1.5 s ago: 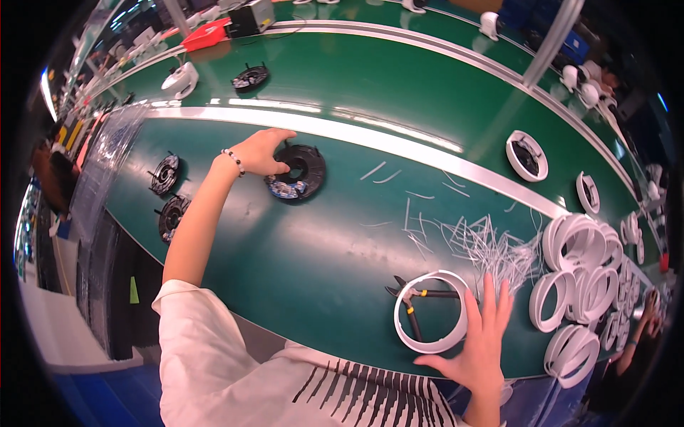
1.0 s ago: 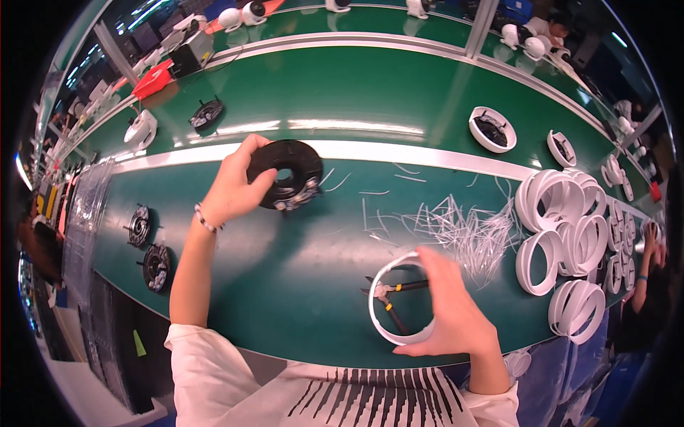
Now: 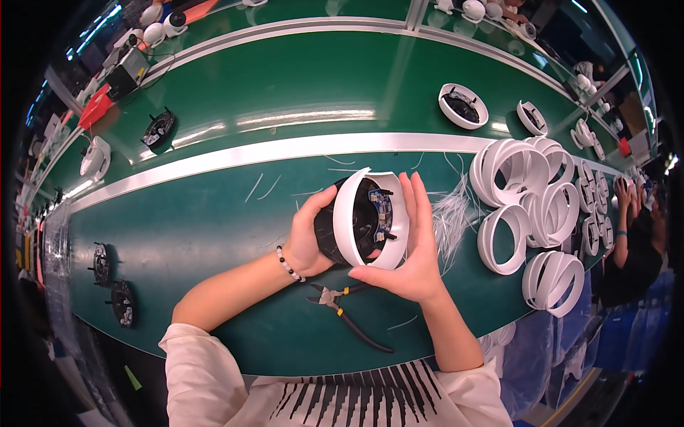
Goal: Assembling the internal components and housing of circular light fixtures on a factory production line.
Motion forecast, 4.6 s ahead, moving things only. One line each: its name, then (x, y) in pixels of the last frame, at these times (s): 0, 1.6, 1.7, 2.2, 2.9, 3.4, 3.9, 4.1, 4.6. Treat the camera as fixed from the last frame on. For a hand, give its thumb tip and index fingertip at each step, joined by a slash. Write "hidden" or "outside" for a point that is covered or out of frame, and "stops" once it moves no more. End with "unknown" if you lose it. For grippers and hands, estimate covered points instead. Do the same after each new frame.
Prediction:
black round module with circuit board: (355, 221) (363, 58) (346, 82) (474, 103) stops
white plastic housing ring: (370, 220) (368, 69) (352, 83) (464, 97) stops
black round module with circuit board: (159, 129) (159, 129) (159, 129) (159, 129) (275, 87) (367, 179) (354, 202) (363, 208) (362, 204)
white plastic housing ring: (503, 239) (508, 239) (508, 239) (438, 253) (333, 278) (390, 192) (372, 205) (364, 212) (364, 206)
left hand: (331, 183)/(372, 185) (327, 80)/(338, 81) (354, 79)/(346, 83) (210, 97)/(202, 81) (266, 84)/(255, 73) (364, 203)/(354, 150) (338, 160)/(378, 173) (339, 162)/(383, 178) (347, 178)/(379, 181)
right hand: (354, 272)/(417, 176) (483, 250)/(498, 242) (497, 256)/(502, 255) (445, 308)/(452, 299) (346, 314)/(354, 230) (370, 224)/(441, 160) (362, 259)/(410, 166) (351, 263)/(393, 173) (348, 260)/(403, 167)

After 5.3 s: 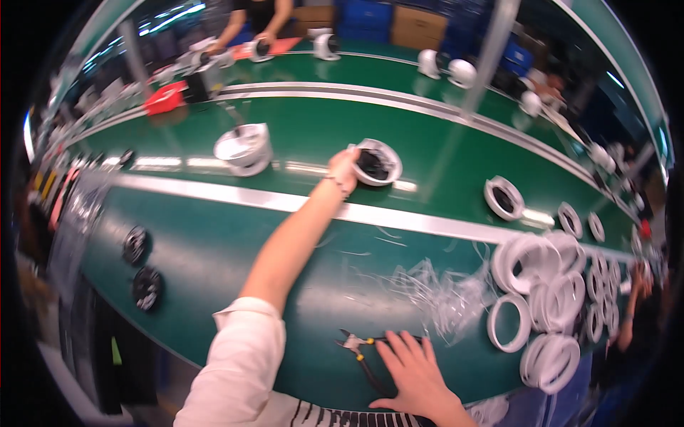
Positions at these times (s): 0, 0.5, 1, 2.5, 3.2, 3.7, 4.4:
white plastic housing ring: (375, 162) (360, 164) stops
white domed fixture body with base and wires: (244, 148) (244, 147) (267, 155) (358, 211) (345, 169) (360, 171) (408, 170)
black and yellow cutting pliers: (360, 346) (375, 345) (433, 313) (422, 264) (485, 360) (527, 329) (325, 359)
left hand: (356, 149)/(357, 149) (261, 138)/(277, 144) (287, 171)/(292, 169) (342, 241)/(342, 211) (335, 183)/(278, 142) (303, 164)/(300, 122) (333, 180)/(329, 174)
right hand: (376, 401)/(385, 343) (408, 377)/(406, 339) (442, 354)/(422, 317) (452, 294)/(401, 285) (518, 378)/(453, 367) (547, 362)/(493, 350) (345, 387)/(348, 355)

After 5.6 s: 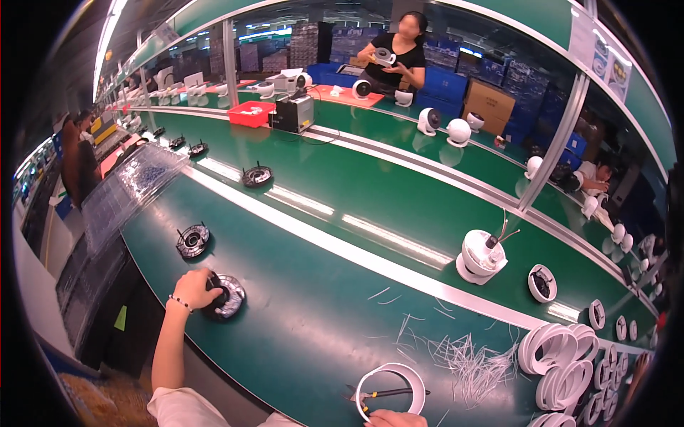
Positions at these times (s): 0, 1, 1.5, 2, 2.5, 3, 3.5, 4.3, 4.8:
black round module with circuit board: (222, 297) (455, 318) (455, 338) (456, 338) (448, 340) (449, 342) (441, 340) (450, 335) (508, 316)
white plastic housing ring: (390, 393) (481, 340) (473, 340) (471, 341) (458, 343) (459, 340) (447, 336) (454, 335) (511, 319)
left hand: (219, 291)/(208, 277) (437, 329)/(441, 304) (447, 318)/(461, 318) (442, 312)/(459, 317) (434, 308)/(457, 326) (432, 307)/(456, 322) (433, 320)/(454, 330) (434, 302)/(451, 327) (435, 277)/(447, 288)
right hand: (375, 425)/(378, 420) (465, 360)/(508, 327) (434, 367)/(493, 333) (433, 367)/(488, 333) (419, 375)/(486, 330) (408, 369)/(477, 331) (407, 371)/(471, 323) (442, 363)/(463, 348) (489, 353)/(514, 337)

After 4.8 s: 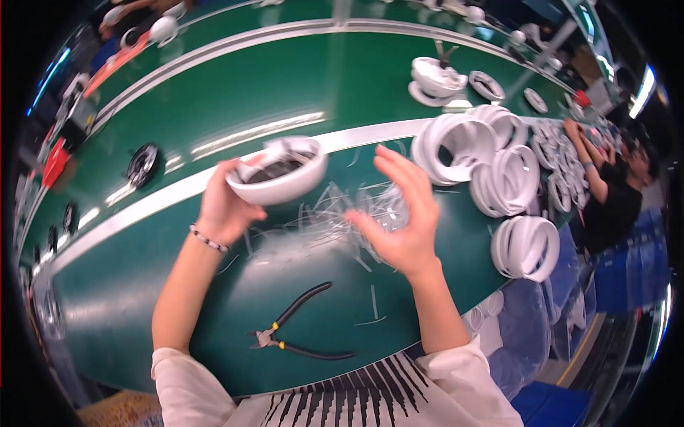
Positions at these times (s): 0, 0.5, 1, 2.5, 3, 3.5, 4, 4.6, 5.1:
black round module with circuit board: (278, 168) (297, 101) (394, 87) stops
white plastic housing ring: (278, 172) (297, 100) (394, 87) stops
black round module with circuit board: (143, 164) (143, 164) (167, 151) (264, 237) (248, 245) (237, 238) (220, 236) (236, 115) (183, 114)
white plastic housing ring: hidden (462, 152) (320, 272) (273, 243) (236, 252) (226, 242) (207, 240) (237, 115) (184, 114)
left hand: (240, 155)/(270, 152) (271, 107)/(250, 104) (167, 144)/(154, 129) (266, 186)/(312, 190) (246, 180)/(310, 186) (258, 200)/(294, 190) (236, 176)/(286, 169) (213, 120)/(226, 116) (155, 117)/(149, 114)
right hand: (364, 204)/(384, 166) (472, 120)/(469, 142) (368, 318)/(364, 312) (292, 279)/(337, 180) (282, 285)/(317, 175) (276, 270)/(311, 165) (276, 258)/(292, 188) (457, 144)/(464, 147) (484, 136)/(479, 143)

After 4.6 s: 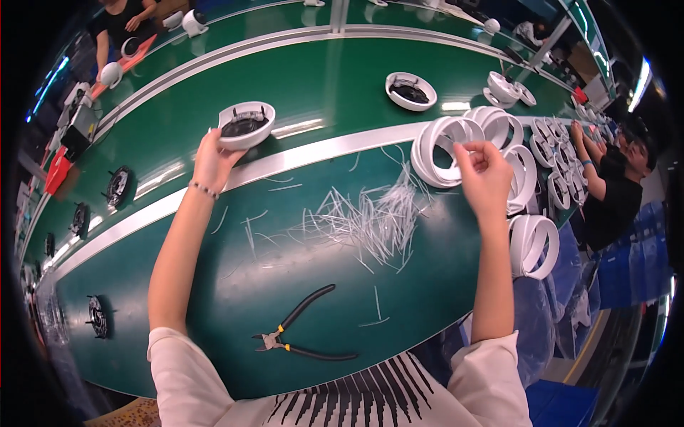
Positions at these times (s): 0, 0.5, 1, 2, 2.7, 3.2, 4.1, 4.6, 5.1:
black round module with circuit board: (245, 125) (457, 83) stops
white plastic housing ring: (246, 126) (457, 83) stops
black round module with circuit board: (119, 186) (119, 186) (142, 166) (287, 221) (285, 233) (285, 236) (293, 230) (281, 221) (292, 201)
white plastic housing ring: (450, 148) (461, 153) (308, 314) (325, 212) (305, 232) (298, 236) (301, 228) (291, 211) (304, 201)
left hand: (218, 128)/(231, 125) (159, 126)/(153, 123) (146, 171)/(130, 166) (287, 229)/(291, 190) (265, 196)/(308, 196) (264, 195)/(311, 194) (283, 229)/(306, 209) (247, 180)/(290, 181) (262, 173)/(290, 187)
right hand: (456, 149)/(464, 151) (482, 139)/(478, 146) (346, 352)/(334, 345) (301, 255)/(359, 173) (298, 280)/(334, 181) (297, 279)/(314, 191) (284, 273)/(339, 182) (311, 257)/(306, 227) (333, 235)/(328, 200)

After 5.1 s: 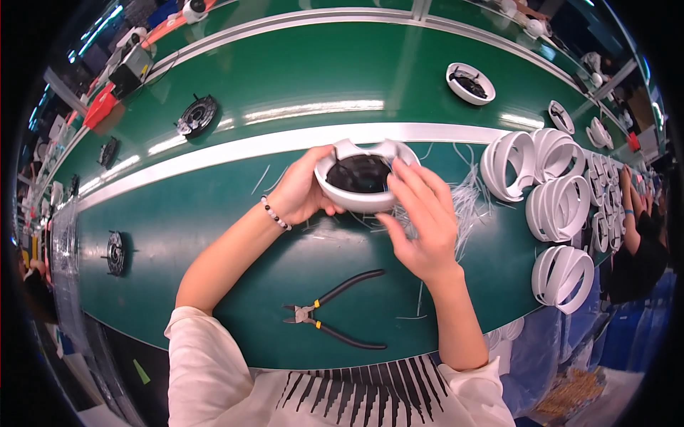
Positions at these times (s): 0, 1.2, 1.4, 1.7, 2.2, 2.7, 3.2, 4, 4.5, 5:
black round module with circuit board: (361, 174) (477, 227) (485, 214) (461, 202) (446, 186) (437, 210) (428, 228) (416, 61) (425, 61) (425, 61)
white plastic housing ring: (366, 177) (466, 253) (471, 215) (461, 201) (447, 190) (441, 188) (429, 217) (417, 61) (425, 61) (425, 61)
black round module with circuit board: (197, 116) (197, 116) (197, 116) (197, 116) (197, 116) (197, 116) (197, 116) (197, 116) (329, 84) (325, 71)
white plastic housing ring: hidden hidden hidden hidden hidden hidden (514, 162) (510, 159) (510, 155) (348, 295)
left hand: (324, 140)/(351, 160) (409, 272)/(447, 227) (422, 234)/(426, 188) (395, 163)/(407, 183) (378, 162)/(406, 197) (398, 213)/(405, 152) (412, 249)/(420, 196) (415, 104)/(421, 91) (334, 86)/(319, 62) (329, 85)/(327, 71)
right hand: (389, 218)/(396, 181) (527, 211)/(479, 207) (518, 188)/(475, 196) (473, 161)/(452, 157) (430, 211)/(455, 170) (432, 227)/(465, 194) (420, 239)/(451, 202) (486, 176)/(496, 173) (492, 198)/(495, 187) (396, 320)/(397, 315)

